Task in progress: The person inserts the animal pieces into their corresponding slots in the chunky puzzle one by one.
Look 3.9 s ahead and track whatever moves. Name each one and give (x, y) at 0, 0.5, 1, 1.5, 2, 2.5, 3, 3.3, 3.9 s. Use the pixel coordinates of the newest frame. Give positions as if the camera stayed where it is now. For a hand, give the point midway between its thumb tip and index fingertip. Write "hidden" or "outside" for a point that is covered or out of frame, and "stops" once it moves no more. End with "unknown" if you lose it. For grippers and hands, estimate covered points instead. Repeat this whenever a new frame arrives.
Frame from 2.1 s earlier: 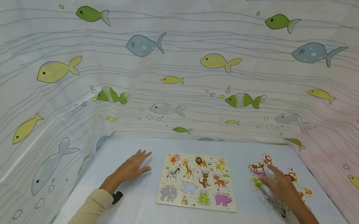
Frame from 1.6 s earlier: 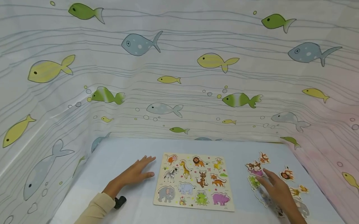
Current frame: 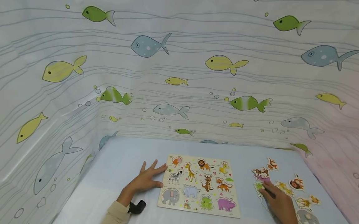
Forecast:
green frog puzzle piece: (260, 187) (260, 188) (261, 186) (259, 185) (245, 188) (227, 190) (215, 195) (209, 198) (206, 203)
right hand: (259, 188) (261, 188) (263, 186) (259, 183) (243, 186) (225, 189) (212, 193) (206, 195) (202, 200)

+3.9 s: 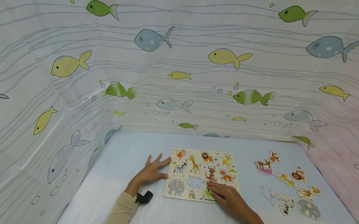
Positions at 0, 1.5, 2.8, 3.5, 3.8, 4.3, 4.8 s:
right hand: (205, 191) (205, 191) (246, 181) (270, 189) (268, 192) (266, 193) (265, 194)

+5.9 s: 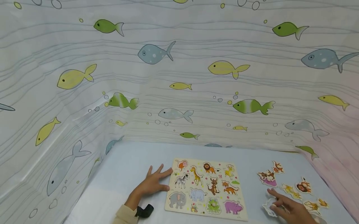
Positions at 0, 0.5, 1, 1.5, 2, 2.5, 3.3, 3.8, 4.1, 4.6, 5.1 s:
light blue rhino puzzle piece: (271, 207) (257, 204) (242, 200) (227, 198) (212, 196) (201, 193) (195, 192) stops
right hand: (268, 207) (254, 203) (238, 199) (223, 196) (208, 196) (199, 194) (190, 193) stops

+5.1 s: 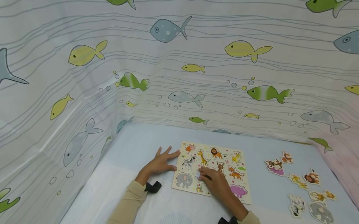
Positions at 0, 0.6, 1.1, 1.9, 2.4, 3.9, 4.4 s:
right hand: (195, 177) (196, 177) (212, 166) (260, 159) (269, 159) (271, 162) (271, 162)

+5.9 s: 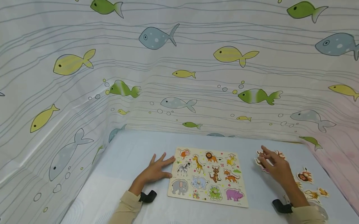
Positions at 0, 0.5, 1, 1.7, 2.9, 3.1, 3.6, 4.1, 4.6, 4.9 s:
brown kangaroo puzzle piece: (262, 158) (246, 162) (233, 165) (224, 171) (215, 174) stops
right hand: (258, 159) (243, 163) (230, 166) (218, 169) (211, 171) (211, 170) (210, 175) (209, 174) (209, 174) (209, 169)

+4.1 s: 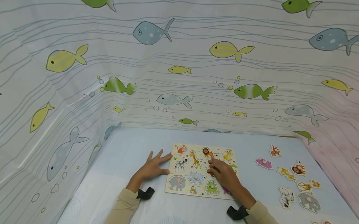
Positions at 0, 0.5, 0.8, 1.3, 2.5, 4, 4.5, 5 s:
right hand: (206, 170) (206, 170) (206, 165) (218, 158) (262, 156) (260, 161) stops

